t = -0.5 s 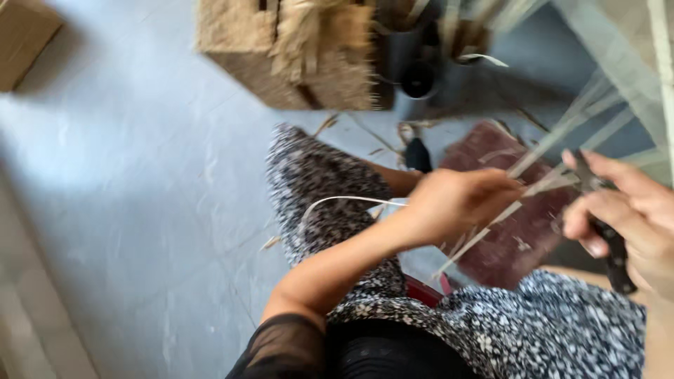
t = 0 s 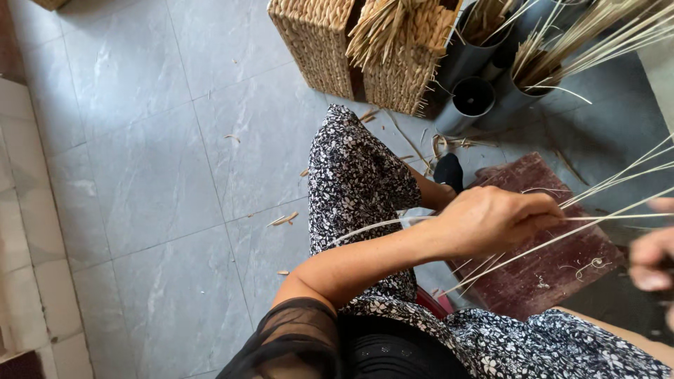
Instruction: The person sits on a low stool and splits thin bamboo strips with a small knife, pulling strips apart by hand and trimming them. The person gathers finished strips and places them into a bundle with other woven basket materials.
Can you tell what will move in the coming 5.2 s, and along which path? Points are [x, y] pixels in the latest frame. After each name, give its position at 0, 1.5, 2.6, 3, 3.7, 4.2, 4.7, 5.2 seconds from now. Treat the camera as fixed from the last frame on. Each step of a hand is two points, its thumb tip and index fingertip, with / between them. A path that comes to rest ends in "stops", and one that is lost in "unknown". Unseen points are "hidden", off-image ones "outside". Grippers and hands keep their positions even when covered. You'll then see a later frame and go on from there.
small knife with dark handle: hidden hidden outside outside outside [671, 215] outside outside
bunch of thin bamboo strips: [595, 205] [606, 195] [612, 202] [607, 180] [596, 151] outside outside outside
left hand: [554, 225]/[560, 214] [463, 197]/[469, 203] [485, 197]/[491, 200] [574, 210]/[565, 181] [568, 181]/[557, 186] [631, 209]/[647, 196] [573, 244]/[576, 250] [554, 226]/[548, 225]
right hand: [643, 229]/[632, 214] outside/[671, 191] outside outside outside [641, 202]/[630, 188] outside outside

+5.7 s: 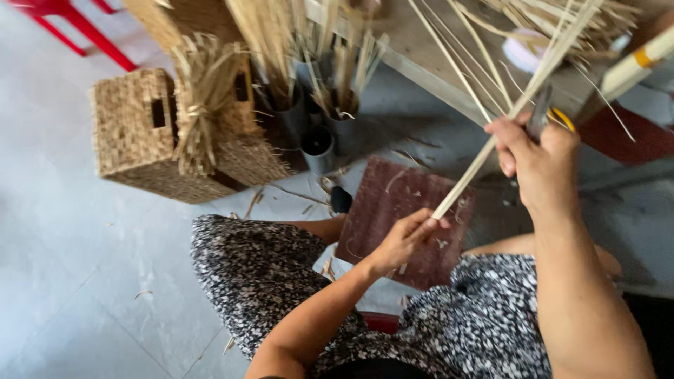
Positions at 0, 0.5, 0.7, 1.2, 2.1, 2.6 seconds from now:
small knife with dark handle: [534, 128] [578, 151] [631, 133] [526, 158] [587, 152] [612, 129]
bunch of thin bamboo strips: [513, 114] [510, 157] [522, 170] [522, 144] [513, 145] [540, 110]
left hand: [435, 223]/[444, 229] [366, 256]/[375, 263] [380, 246]/[389, 247] [424, 216]/[432, 214] [405, 214]/[414, 213] [351, 130]/[355, 125]
right hand: [501, 124]/[497, 133] [609, 90]/[596, 103] [670, 87]/[643, 117] [486, 160]/[479, 159] [600, 86]/[602, 99] [629, 79]/[621, 86]

